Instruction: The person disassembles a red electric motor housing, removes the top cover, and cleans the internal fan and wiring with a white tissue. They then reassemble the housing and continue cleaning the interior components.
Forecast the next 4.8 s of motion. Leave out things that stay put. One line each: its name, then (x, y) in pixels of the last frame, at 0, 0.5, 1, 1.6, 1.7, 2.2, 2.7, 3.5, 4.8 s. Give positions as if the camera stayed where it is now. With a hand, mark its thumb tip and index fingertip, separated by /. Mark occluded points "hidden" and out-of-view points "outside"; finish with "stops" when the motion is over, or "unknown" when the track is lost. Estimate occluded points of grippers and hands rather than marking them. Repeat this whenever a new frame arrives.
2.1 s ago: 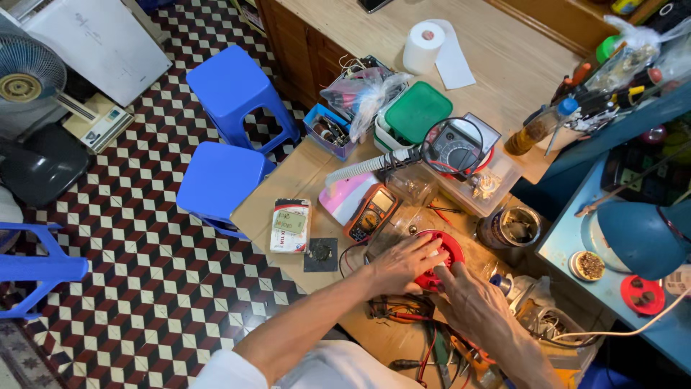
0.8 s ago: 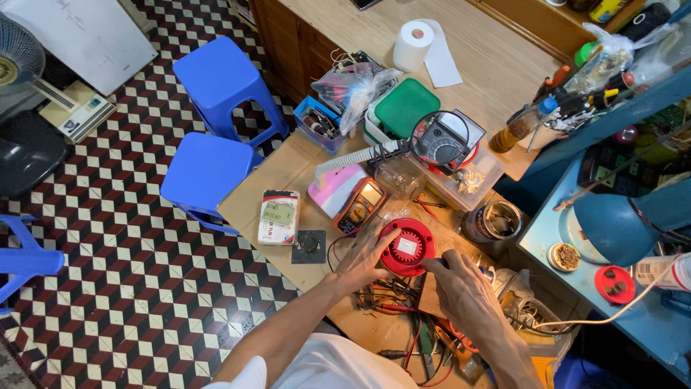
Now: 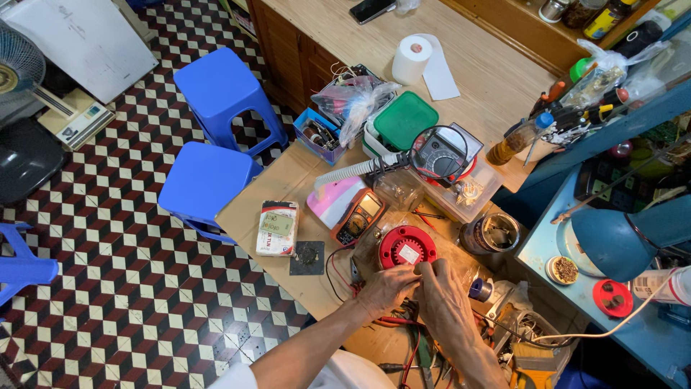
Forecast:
red round motor housing with gold trim: (407, 253) (407, 251) (410, 253) (423, 268) (421, 269) (415, 266) (408, 260) (405, 258) (401, 257)
blue-handled screwdriver: hidden (433, 278) hidden hidden hidden (450, 290) (439, 287) stops
left hand: (418, 286)/(421, 277) (421, 283)/(422, 274) (423, 285)/(422, 275) (423, 303)/(435, 282) (422, 303)/(432, 281) (425, 301)/(432, 277) (432, 288)/(428, 275) stops
right hand: (422, 287)/(421, 273) (422, 274)/(441, 279) (419, 293)/(431, 268) (443, 320)/(433, 305) (442, 323)/(432, 304) (449, 314)/(440, 290) (438, 296)/(438, 270) (431, 282)/(445, 276) (431, 281)/(438, 262)

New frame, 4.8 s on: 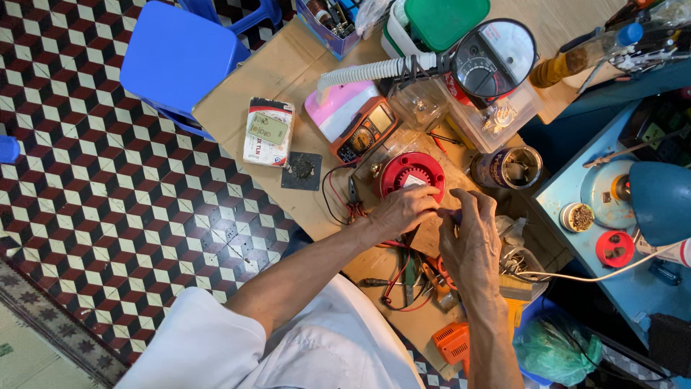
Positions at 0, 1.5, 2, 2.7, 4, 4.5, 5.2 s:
red round motor housing with gold trim: (411, 180) (413, 180) (413, 180) (408, 179) (408, 177) (409, 177) (426, 183)
blue-handled screwdriver: (451, 215) (454, 228) (437, 217) (413, 194) (402, 193) (413, 190) hidden
left hand: (435, 216)/(435, 202) (324, 148)/(318, 158) (357, 178)/(345, 141) (402, 219)/(394, 152) (404, 219)/(397, 151) (406, 217)/(406, 146) (402, 206)/(408, 150)
right hand: (443, 212)/(455, 192) (457, 234)/(467, 224) (434, 217)/(447, 209) (400, 196)/(408, 191) (394, 206)/(404, 199) (399, 198)/(424, 188) (401, 205)/(414, 177)

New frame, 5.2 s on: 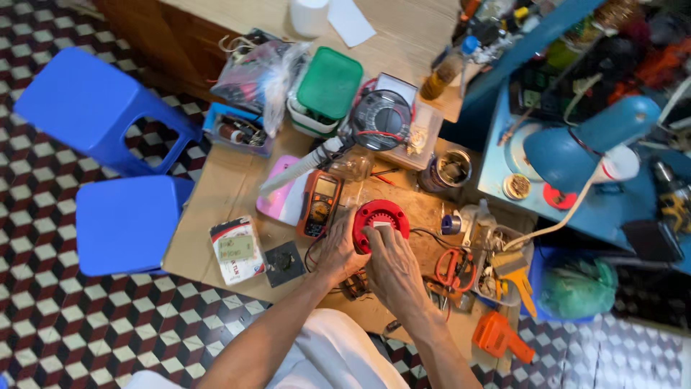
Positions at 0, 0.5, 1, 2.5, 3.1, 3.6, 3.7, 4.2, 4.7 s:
red round motor housing with gold trim: (380, 226) (404, 259) (405, 268) (391, 246) (389, 243) (386, 240) (386, 241) (380, 239) (375, 238)
blue-handled screwdriver: hidden hidden hidden hidden (373, 258) (372, 256) (372, 256) (372, 254) (395, 276)
left hand: (374, 247)/(354, 201) (369, 286)/(377, 258) (375, 260)/(373, 259) (367, 257)/(373, 244) (369, 259)/(370, 248) (367, 260)/(372, 243) (368, 260)/(374, 246) (366, 263)/(375, 236) (363, 264)/(364, 243)
right hand: (369, 256)/(367, 230) (355, 281)/(366, 259) (363, 261)/(376, 265) (359, 256)/(371, 252) (362, 259)/(380, 247) (362, 252)/(372, 242) (363, 263)/(373, 241) (371, 263)/(382, 243) (396, 279)/(412, 270)

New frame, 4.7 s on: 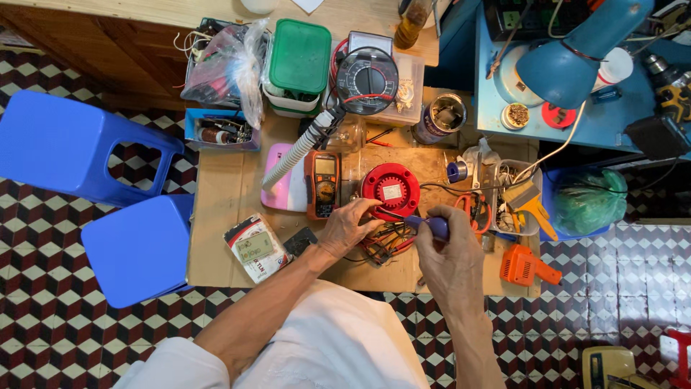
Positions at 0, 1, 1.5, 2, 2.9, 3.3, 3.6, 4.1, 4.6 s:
blue-handled screwdriver: (419, 223) (450, 183) (428, 162) (428, 166) hidden hidden (423, 167) (425, 167) (418, 158)
left hand: (383, 223)/(378, 203) (365, 216)/(350, 192) (401, 223)/(376, 158) (403, 222)/(377, 156) (401, 220)/(383, 153) (408, 179)/(406, 172) (411, 177)/(404, 173) (417, 171)/(404, 165) (407, 177)/(409, 159)
right hand: (421, 225)/(434, 213) (452, 184)/(465, 178) (418, 160)/(431, 156) (412, 163)/(434, 173) (431, 183)/(420, 182) (419, 184)/(411, 176) (409, 168)/(428, 176) (412, 166)/(433, 170) (422, 187)/(410, 168)

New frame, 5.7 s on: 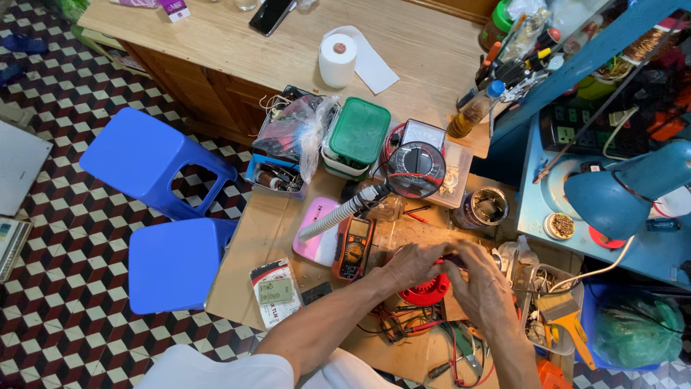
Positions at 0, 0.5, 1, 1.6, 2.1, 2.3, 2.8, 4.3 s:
red round motor housing with gold trim: (423, 279) (423, 278) (422, 277) (423, 281) (425, 287) (422, 288) (421, 293) (420, 284)
blue-handled screwdriver: (451, 259) (446, 257) (444, 260) (458, 257) (464, 261) (466, 263) (475, 266) (468, 270)
left hand: (451, 269)/(448, 253) (447, 279)/(442, 237) (444, 266)/(443, 253) (447, 271)/(441, 246) (453, 272)/(444, 245) (448, 269)/(446, 258) (450, 275)/(454, 262) (441, 278)/(430, 250)
right hand: (448, 265)/(455, 245) (450, 266)/(450, 246) (448, 278)/(442, 271) (452, 280)/(447, 255) (453, 268)/(464, 263) (455, 278)/(455, 258) (457, 276)/(464, 255) (464, 265)/(473, 258)

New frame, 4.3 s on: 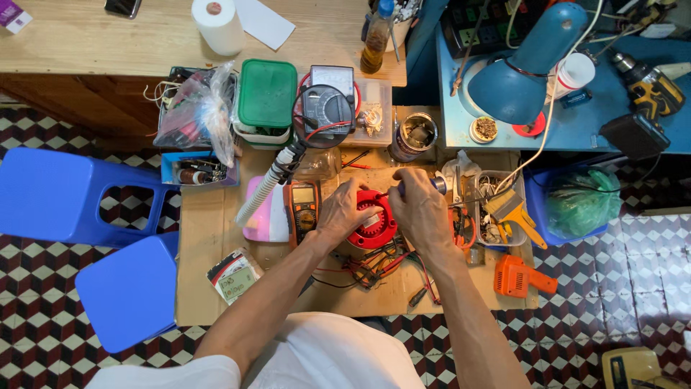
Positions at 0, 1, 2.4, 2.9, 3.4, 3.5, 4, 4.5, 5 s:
red round motor housing with gold trim: (369, 220) (367, 217) (361, 214) (389, 214) (403, 205) (405, 205) (413, 210) (412, 217) (409, 220)
blue-handled screwdriver: (397, 190) (439, 250) (398, 180) stops
left hand: (381, 208)/(364, 185) (279, 239)/(278, 234) (334, 214)/(360, 215) (368, 193)/(376, 206) (396, 181)/(383, 194) (400, 181)/(383, 195) (409, 201)/(379, 204) (409, 207)/(378, 214) (410, 207)/(378, 215)
right hand: (391, 187)/(399, 177) (456, 263)/(451, 257) (350, 234)/(375, 182) (394, 220)/(423, 187) (422, 213)/(435, 188) (426, 211)/(437, 186) (438, 217)/(445, 195) (440, 211)/(442, 194) (446, 201)/(442, 200)

